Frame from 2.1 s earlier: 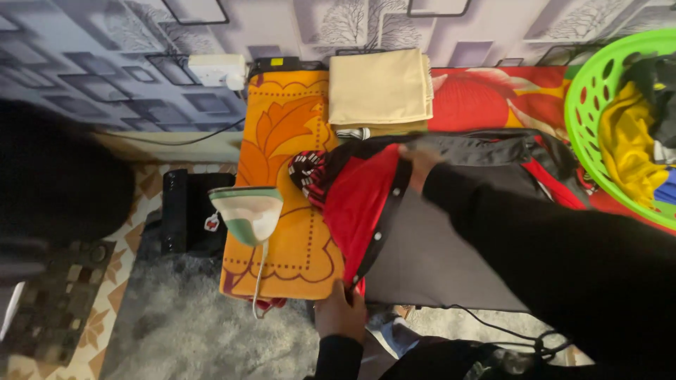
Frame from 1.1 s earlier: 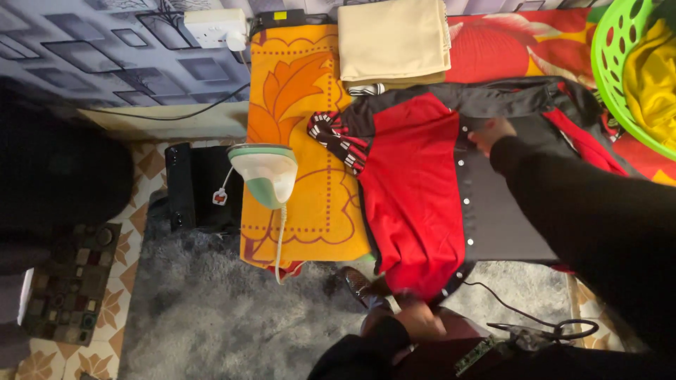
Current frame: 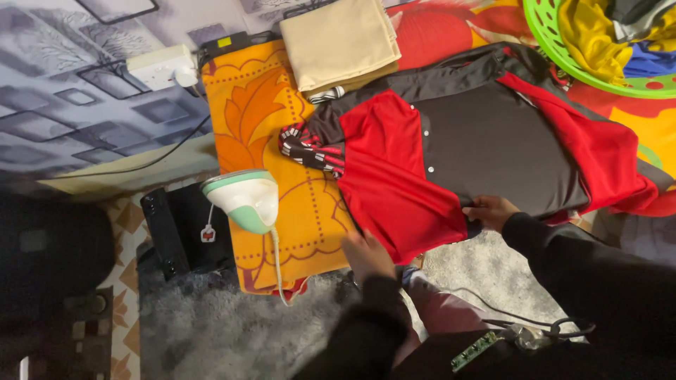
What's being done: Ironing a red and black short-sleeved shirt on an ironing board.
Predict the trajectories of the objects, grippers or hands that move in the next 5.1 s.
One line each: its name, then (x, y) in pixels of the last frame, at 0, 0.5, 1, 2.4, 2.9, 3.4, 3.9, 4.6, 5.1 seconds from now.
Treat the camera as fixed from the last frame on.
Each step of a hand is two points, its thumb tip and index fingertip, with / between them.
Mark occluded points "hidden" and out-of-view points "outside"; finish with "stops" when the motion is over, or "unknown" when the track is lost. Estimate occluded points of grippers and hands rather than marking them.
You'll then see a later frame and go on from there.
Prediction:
red and black short-sleeved shirt: (454, 153) (453, 156) (455, 158) (451, 186) (444, 163) (436, 182) (419, 149) (443, 146) (437, 134)
left hand: (368, 232)/(354, 235) (385, 253)/(370, 249) (442, 281)/(434, 285) (433, 342)/(415, 337) (398, 268)/(390, 277) (386, 250)/(382, 259) (376, 262)/(368, 266) (397, 228)/(384, 199) (399, 223)/(385, 196)
right hand: (465, 209)/(469, 212) (466, 201)/(458, 205) (447, 199)/(437, 202) (412, 129)/(409, 131) (448, 155)/(443, 157) (357, 175)/(353, 162) (355, 184)/(351, 174) (403, 125)/(423, 125) (407, 71)/(386, 91)

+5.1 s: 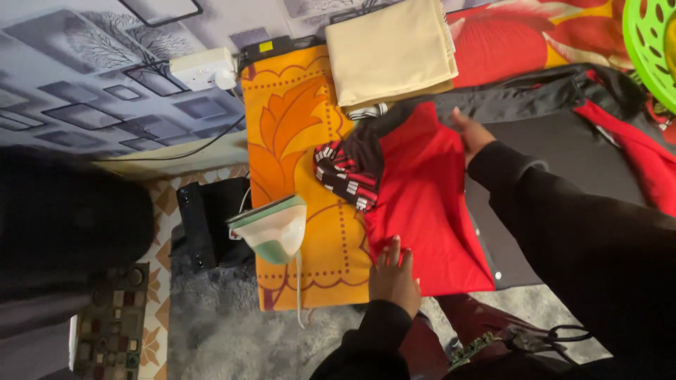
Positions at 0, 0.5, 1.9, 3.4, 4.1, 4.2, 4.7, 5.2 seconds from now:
red and black short-sleeved shirt: (475, 190) (468, 192) (488, 178) (508, 198) (490, 173) (488, 173) (486, 171) (488, 178)
left hand: (418, 283)/(407, 250) (422, 271)/(404, 249) (370, 137)/(355, 128) (517, 323)/(506, 297) (512, 263)/(488, 250) (507, 260)/(486, 247) (501, 253)/(483, 240) (502, 260)/(481, 247)
right hand: (452, 112)/(425, 129) (451, 141)/(446, 121) (472, 74)/(489, 46) (487, 204)/(488, 199) (444, 115)/(443, 124) (442, 116)/(441, 124) (452, 105)/(447, 111) (466, 109)/(463, 113)

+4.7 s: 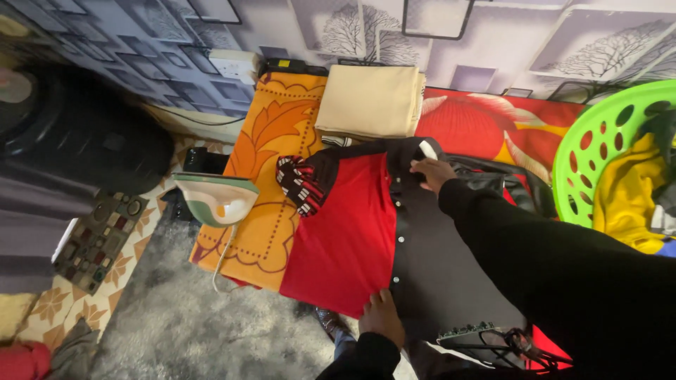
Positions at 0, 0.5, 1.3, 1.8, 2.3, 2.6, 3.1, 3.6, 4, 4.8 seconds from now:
red and black short-sleeved shirt: (417, 234) (421, 243) (423, 261) (419, 265) (415, 236) (418, 231) (432, 256) (416, 246) (414, 269) (401, 274)
left hand: (392, 313)/(383, 295) (393, 321)/(383, 301) (401, 319)/(393, 297) (423, 304)/(415, 285) (525, 260)/(500, 260) (504, 233)/(473, 214) (476, 148)/(462, 159) (437, 145)/(427, 167) (431, 205)/(414, 188) (416, 356)/(410, 340)
right hand: (416, 163)/(413, 167) (433, 172)/(431, 176) (539, 283)/(554, 279) (570, 346)/(599, 344) outside/(547, 372) outside/(484, 376) outside/(452, 361) outside/(526, 378) (481, 370)/(489, 362) (406, 328)/(412, 329)

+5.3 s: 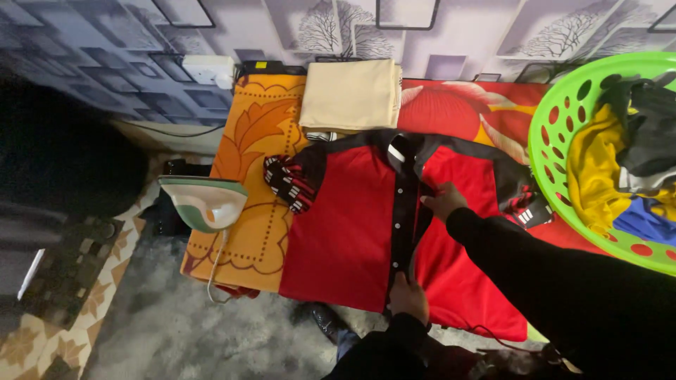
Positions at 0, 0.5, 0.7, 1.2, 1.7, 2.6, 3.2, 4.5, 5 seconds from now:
red and black short-sleeved shirt: (407, 227) (397, 221) (397, 219) (400, 217) (402, 227) (400, 232) (406, 219) (414, 223) (415, 216)
left hand: (415, 281)/(406, 277) (405, 292)/(397, 281) (395, 291)/(387, 283) (403, 311)/(388, 295) (382, 347)/(383, 343) (407, 277)/(397, 275) (408, 283)/(394, 278) (430, 149)/(414, 135) (417, 135)/(410, 128)
right hand: (423, 201)/(439, 191) (392, 186)/(394, 189) (393, 189)/(395, 187) (404, 217)/(397, 199) (400, 215)/(392, 201) (407, 323)/(411, 320) (498, 328)/(504, 326) (521, 248)/(533, 250) (524, 254)/(533, 253)

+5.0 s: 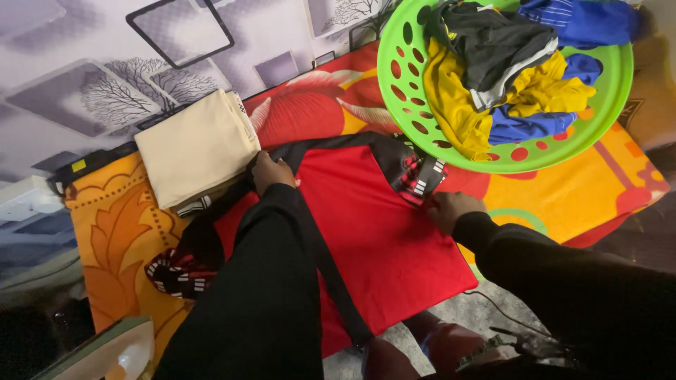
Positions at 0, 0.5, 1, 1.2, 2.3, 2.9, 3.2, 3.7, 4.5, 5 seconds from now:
red and black short-sleeved shirt: (320, 241) (306, 238) (308, 245) (308, 245) (308, 245) (308, 245) (308, 245) (308, 245) (308, 245) (324, 254)
left hand: (279, 159)/(270, 157) (335, 193)/(324, 181) (338, 177)/(313, 157) (374, 178)/(346, 157) (273, 339)/(240, 327) (264, 265)/(236, 233) (261, 268)/(229, 237) (296, 372)/(271, 337) outside outside/(233, 378)
right hand: (432, 213)/(439, 206) (389, 227)/(373, 206) (401, 194)/(405, 160) (404, 199)/(404, 165) (362, 263)/(355, 236) (290, 222)/(286, 189) (284, 236)/(286, 200) (298, 345)/(287, 312) (246, 354)/(228, 322) (254, 348)/(241, 318)

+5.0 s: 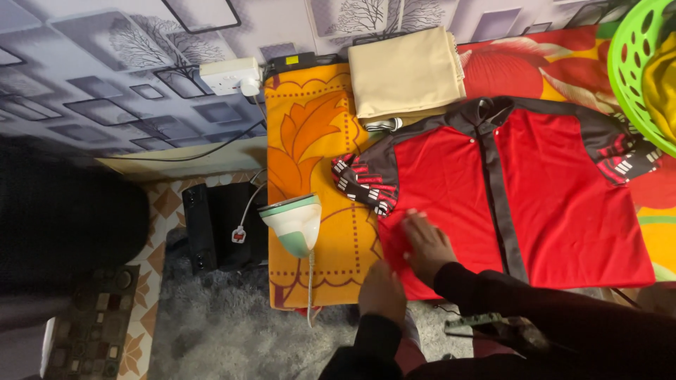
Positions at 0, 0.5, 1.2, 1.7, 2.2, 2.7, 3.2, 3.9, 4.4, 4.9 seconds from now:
red and black short-sleeved shirt: (499, 193) (495, 200) (482, 195) (494, 197) stops
white and green clothes iron: (293, 224) (293, 224) (293, 224) (293, 224) (286, 208) (363, 194) (460, 219) (444, 275) (436, 258) (438, 261)
left hand: (394, 275)/(384, 272) (420, 247)/(413, 212) (395, 307)/(385, 271) (307, 289)/(292, 285) (300, 232)/(287, 230) (385, 229)/(366, 238) (487, 249)/(471, 244) (398, 292)/(389, 308) (385, 294)/(386, 305) (387, 292)/(381, 295)
right hand: (406, 255)/(404, 225) (419, 337)/(404, 323) (420, 315)/(415, 312) (377, 270)/(373, 272) (389, 275)/(384, 275) (383, 267)/(388, 241) (465, 233)/(459, 237) (438, 266)/(453, 272) (427, 255)/(439, 248) (427, 248)/(445, 255)

